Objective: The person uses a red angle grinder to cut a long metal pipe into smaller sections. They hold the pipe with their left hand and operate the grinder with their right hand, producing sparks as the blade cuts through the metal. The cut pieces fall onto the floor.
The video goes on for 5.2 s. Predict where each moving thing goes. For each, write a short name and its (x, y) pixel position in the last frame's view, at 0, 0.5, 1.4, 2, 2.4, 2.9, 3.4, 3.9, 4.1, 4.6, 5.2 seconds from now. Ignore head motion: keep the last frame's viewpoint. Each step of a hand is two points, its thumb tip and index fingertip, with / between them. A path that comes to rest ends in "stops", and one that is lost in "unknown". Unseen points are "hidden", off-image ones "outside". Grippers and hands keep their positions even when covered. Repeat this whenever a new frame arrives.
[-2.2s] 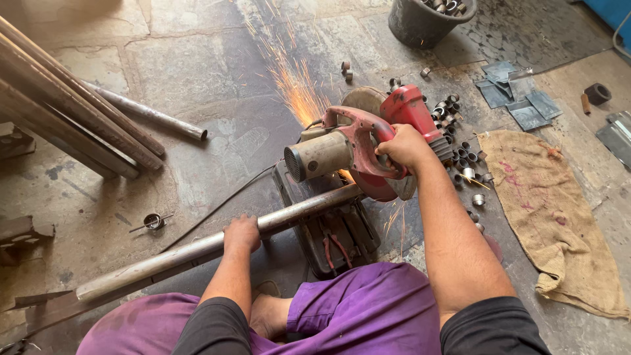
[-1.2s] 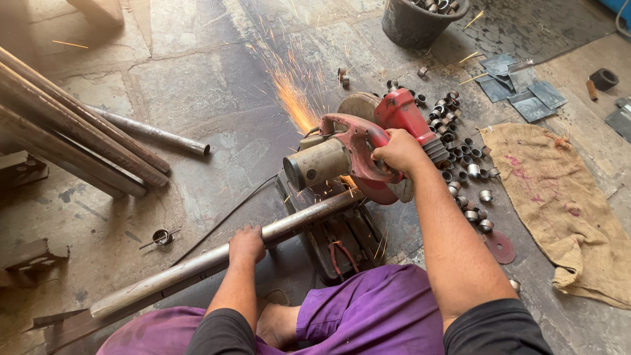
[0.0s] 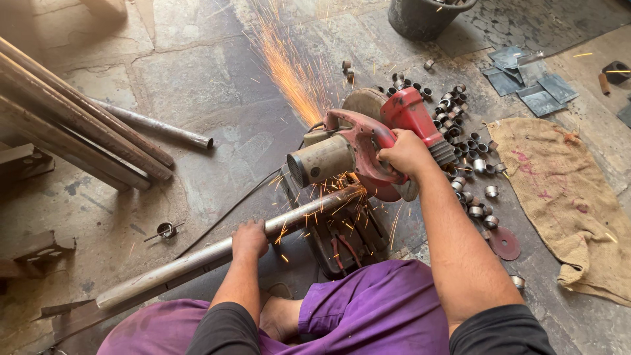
red chop saw (grinder): (367, 150) (367, 152) (367, 158) (367, 160) (367, 161) (368, 162) (368, 165) (367, 166) (368, 166) (369, 166) (367, 151)
right hand: (381, 157)/(382, 148) (382, 160)/(383, 150) (382, 169)/(382, 153) (381, 175)/(381, 159) (380, 177)/(383, 159) (381, 181)/(383, 164) (381, 185)/(385, 165) (381, 186)/(385, 166) (382, 187)/(385, 167) (383, 187)/(386, 167) (379, 162)/(378, 151)

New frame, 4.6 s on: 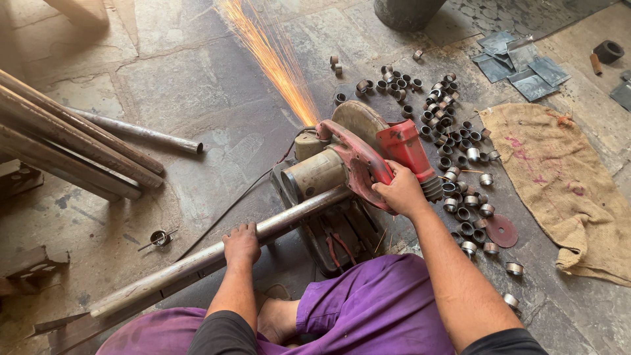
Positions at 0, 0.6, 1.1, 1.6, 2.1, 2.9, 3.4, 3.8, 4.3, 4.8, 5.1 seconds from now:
red chop saw (grinder): (359, 166) (356, 150) (358, 131) (354, 137) (355, 146) (356, 147) (355, 146) (356, 147) stops
left hand: (250, 244)/(253, 228) (251, 245)/(251, 224) (261, 245)/(254, 225) stops
right hand: (374, 186)/(377, 165) (369, 161)/(368, 149) (360, 122)/(360, 117) (361, 134)/(361, 133) (365, 145)/(366, 140) (366, 147)/(367, 141) (366, 146)/(368, 141) (367, 147)/(368, 141) (367, 149)/(368, 142) (368, 153)/(369, 145) (369, 156)/(369, 146)

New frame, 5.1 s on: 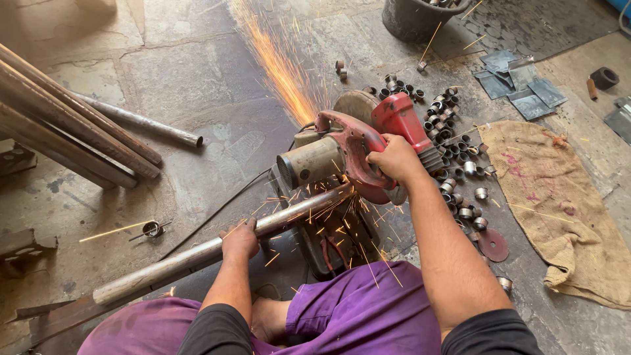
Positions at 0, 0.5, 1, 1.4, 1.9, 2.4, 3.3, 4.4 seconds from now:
red chop saw (grinder): (358, 154) (359, 157) (359, 160) (359, 162) (358, 164) (357, 166) (357, 169) (361, 173)
right hand: (370, 158)/(371, 149) (371, 164)/(371, 153) (372, 170)/(372, 157) (373, 174)/(373, 159) (372, 178)/(374, 163) (372, 183)/(375, 169) (373, 186)/(377, 170) (376, 194)/(379, 177)

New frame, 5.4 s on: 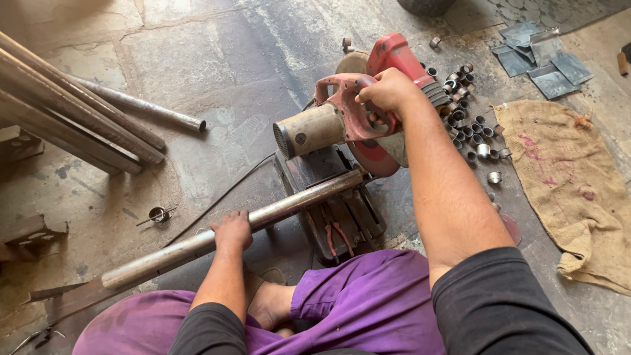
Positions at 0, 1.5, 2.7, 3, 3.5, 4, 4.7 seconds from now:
long metal pipe: (234, 229) (204, 228) (240, 228) stops
red chop saw (grinder): (359, 114) (357, 111) (356, 114) (358, 114) (357, 124) (360, 133) (360, 134)
left hand: (238, 233)/(244, 215) (226, 228)/(223, 203) (250, 231)/(251, 207) (253, 232)/(247, 214) stops
right hand: (359, 100)/(362, 98) (357, 93)/(362, 92) (357, 96)/(358, 95) (360, 99)/(361, 97) (367, 117)/(367, 120) (371, 129)/(370, 130) (369, 130)/(370, 129)

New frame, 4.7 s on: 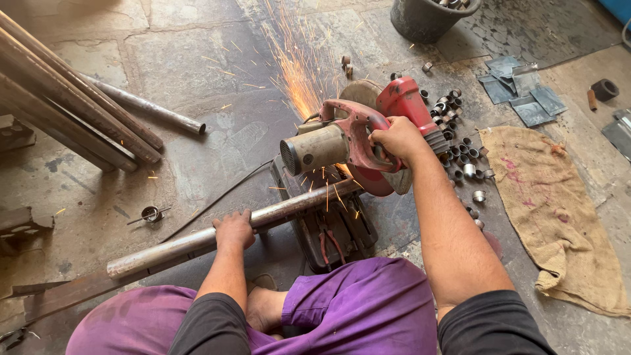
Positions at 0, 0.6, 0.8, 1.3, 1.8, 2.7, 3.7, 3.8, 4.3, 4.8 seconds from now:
red chop saw (grinder): (363, 140) (363, 140) (363, 141) (363, 142) (364, 143) (364, 147) (363, 152) stops
right hand: (372, 137)/(373, 136) (373, 139)/(374, 137) (372, 139)/(374, 137) (373, 141)/(375, 138) (373, 142)/(376, 139) (372, 147)/(375, 142) (374, 157)/(376, 149) (373, 158)/(375, 149) (375, 164)/(376, 153) (375, 168)/(377, 155)

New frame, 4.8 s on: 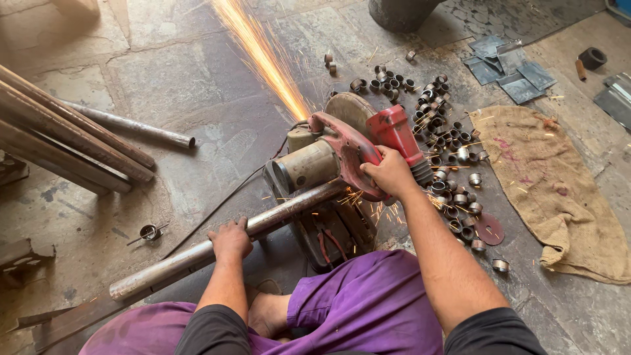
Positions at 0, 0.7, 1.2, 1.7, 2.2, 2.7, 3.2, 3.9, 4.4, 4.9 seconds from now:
long metal pipe: (231, 238) (229, 239) (229, 238) (228, 238) (228, 239) (229, 238) (237, 235) (239, 233) (246, 232) (244, 229)
red chop saw (grinder): (350, 157) (350, 159) (351, 161) (351, 161) (352, 163) (352, 156) (347, 121) (345, 121) (344, 121) (346, 128)
right hand: (363, 167)/(365, 154) (364, 172)/(366, 160) (364, 174)/(367, 162) (365, 175)/(368, 162) (366, 177)/(368, 163) (368, 169)/(369, 162) (348, 105)/(352, 102) (347, 107)/(350, 103) (347, 108)/(349, 105) (353, 117)/(352, 119)

